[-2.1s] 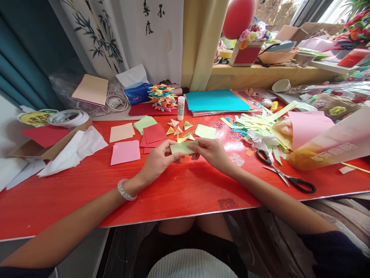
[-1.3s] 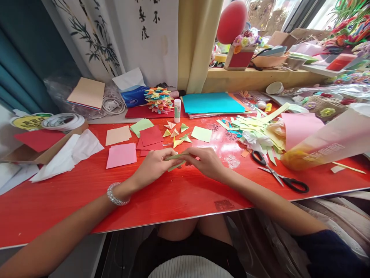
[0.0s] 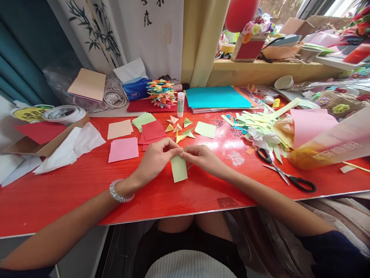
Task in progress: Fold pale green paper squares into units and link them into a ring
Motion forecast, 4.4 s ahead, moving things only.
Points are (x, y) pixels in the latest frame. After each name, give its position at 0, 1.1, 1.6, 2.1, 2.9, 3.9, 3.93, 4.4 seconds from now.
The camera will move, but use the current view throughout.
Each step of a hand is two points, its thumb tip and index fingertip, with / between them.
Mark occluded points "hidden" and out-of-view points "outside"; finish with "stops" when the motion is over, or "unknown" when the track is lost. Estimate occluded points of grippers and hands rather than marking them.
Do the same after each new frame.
pale green paper square: (179, 168) (180, 140) (186, 145) (186, 159) (185, 158) (187, 163) stops
left hand: (184, 149)/(179, 154) (172, 139)/(166, 137) (186, 154)/(183, 146) (179, 150)/(182, 149) (179, 151)/(186, 142) (185, 153)/(185, 159) (185, 153)/(184, 160) (187, 154)/(181, 162)
right hand: (178, 154)/(183, 162) (179, 153)/(177, 157) (186, 147)/(182, 149) (186, 153)/(189, 160) (188, 143)/(183, 146) (185, 147)/(186, 152) stops

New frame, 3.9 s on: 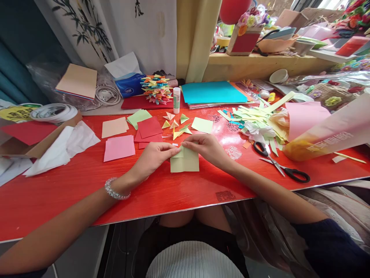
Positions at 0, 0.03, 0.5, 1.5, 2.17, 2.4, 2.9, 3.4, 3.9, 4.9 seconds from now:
left hand: (182, 149)/(182, 155) (182, 149)/(181, 156) (184, 150)/(179, 158) (178, 144)/(172, 154) (180, 145)/(178, 150) (180, 147)/(179, 153) (180, 146)/(179, 152) (180, 146)/(180, 151) stops
right hand: (182, 143)/(183, 148) (182, 143)/(183, 149) (181, 146)/(183, 150) (185, 141)/(179, 141) (184, 134)/(176, 147) (181, 144)/(179, 155) (180, 146)/(176, 160) (182, 141)/(176, 155) (178, 157)/(178, 160) (178, 153)/(180, 159)

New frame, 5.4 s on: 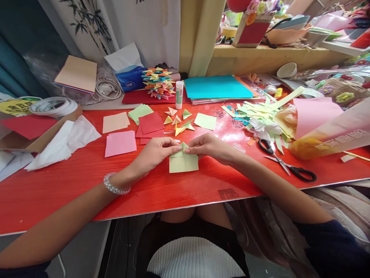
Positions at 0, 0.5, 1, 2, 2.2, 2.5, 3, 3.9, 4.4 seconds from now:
pale green paper square: (183, 159) (184, 162) (180, 167) (180, 129) (179, 132) (183, 135) (186, 137) (188, 139) (183, 132)
left hand: (185, 147)/(182, 151) (186, 145)/(182, 150) (184, 148)/(178, 154) (183, 141)/(179, 141) (178, 135)/(173, 135) (176, 135)/(167, 131) (177, 136)/(179, 134) (183, 143)/(179, 142) (180, 138)/(180, 139)
right hand: (183, 153)/(185, 157) (182, 157)/(186, 159) (179, 159)/(185, 164) (188, 132)/(192, 142) (186, 135)/(186, 140) (184, 138)/(184, 140) (184, 138)/(184, 139) (187, 134)/(185, 140) (181, 143)/(181, 144)

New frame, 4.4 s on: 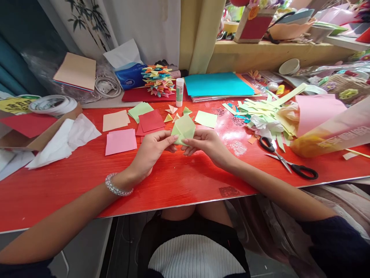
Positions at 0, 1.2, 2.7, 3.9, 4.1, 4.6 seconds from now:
pale green paper square: (183, 130) (184, 134) (186, 133) (182, 137) (183, 141) (186, 142)
left hand: (180, 136)/(181, 137) (183, 138)/(180, 145) (188, 144)/(181, 151) (183, 136)/(183, 142) (183, 138)/(183, 143) (177, 135)/(182, 130)
right hand: (182, 141)/(181, 142) (181, 143)/(182, 145) (185, 138)/(187, 144) (183, 141)/(186, 145) (186, 137)/(183, 136) (190, 133)/(184, 129)

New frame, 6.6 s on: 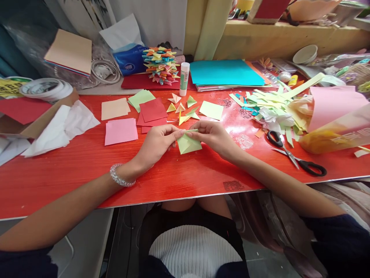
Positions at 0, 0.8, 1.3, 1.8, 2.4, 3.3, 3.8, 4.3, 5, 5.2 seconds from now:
pale green paper square: (189, 141) (185, 131) (190, 129) (189, 135) (186, 133) (183, 139) (184, 135) (186, 134) (186, 130) (186, 130)
left hand: (188, 131)/(184, 139) (183, 123)/(180, 130) (188, 124)/(187, 127) (191, 135)/(187, 134) (176, 124)/(186, 126) (184, 131)/(189, 128) (184, 129)/(185, 123) (187, 129)/(181, 139) (187, 130)/(181, 137) (185, 130)/(181, 134)
right hand: (186, 133)/(189, 137) (188, 134)/(186, 131) (192, 127)/(193, 129) (189, 135)/(190, 133) (195, 132)/(188, 127) (185, 133)/(188, 132) (188, 130)/(188, 133) (189, 129)/(190, 132) stops

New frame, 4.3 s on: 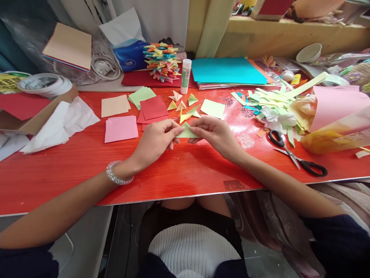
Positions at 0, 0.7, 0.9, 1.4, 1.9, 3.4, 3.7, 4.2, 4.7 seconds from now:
left hand: (188, 127)/(182, 137) (189, 128)/(182, 135) (186, 128)/(182, 132) (185, 131)/(185, 126) (181, 127)/(188, 124) (191, 130)/(188, 134) (192, 133)/(186, 139) (192, 135)/(185, 140) (189, 144)/(183, 148)
right hand: (190, 127)/(191, 130) (190, 129)/(189, 128) (191, 128)/(190, 127) (191, 128)/(188, 126) (196, 125)/(193, 120) (189, 131)/(193, 129) (186, 133)/(188, 125) (188, 132)/(189, 137) (185, 137)/(187, 138)

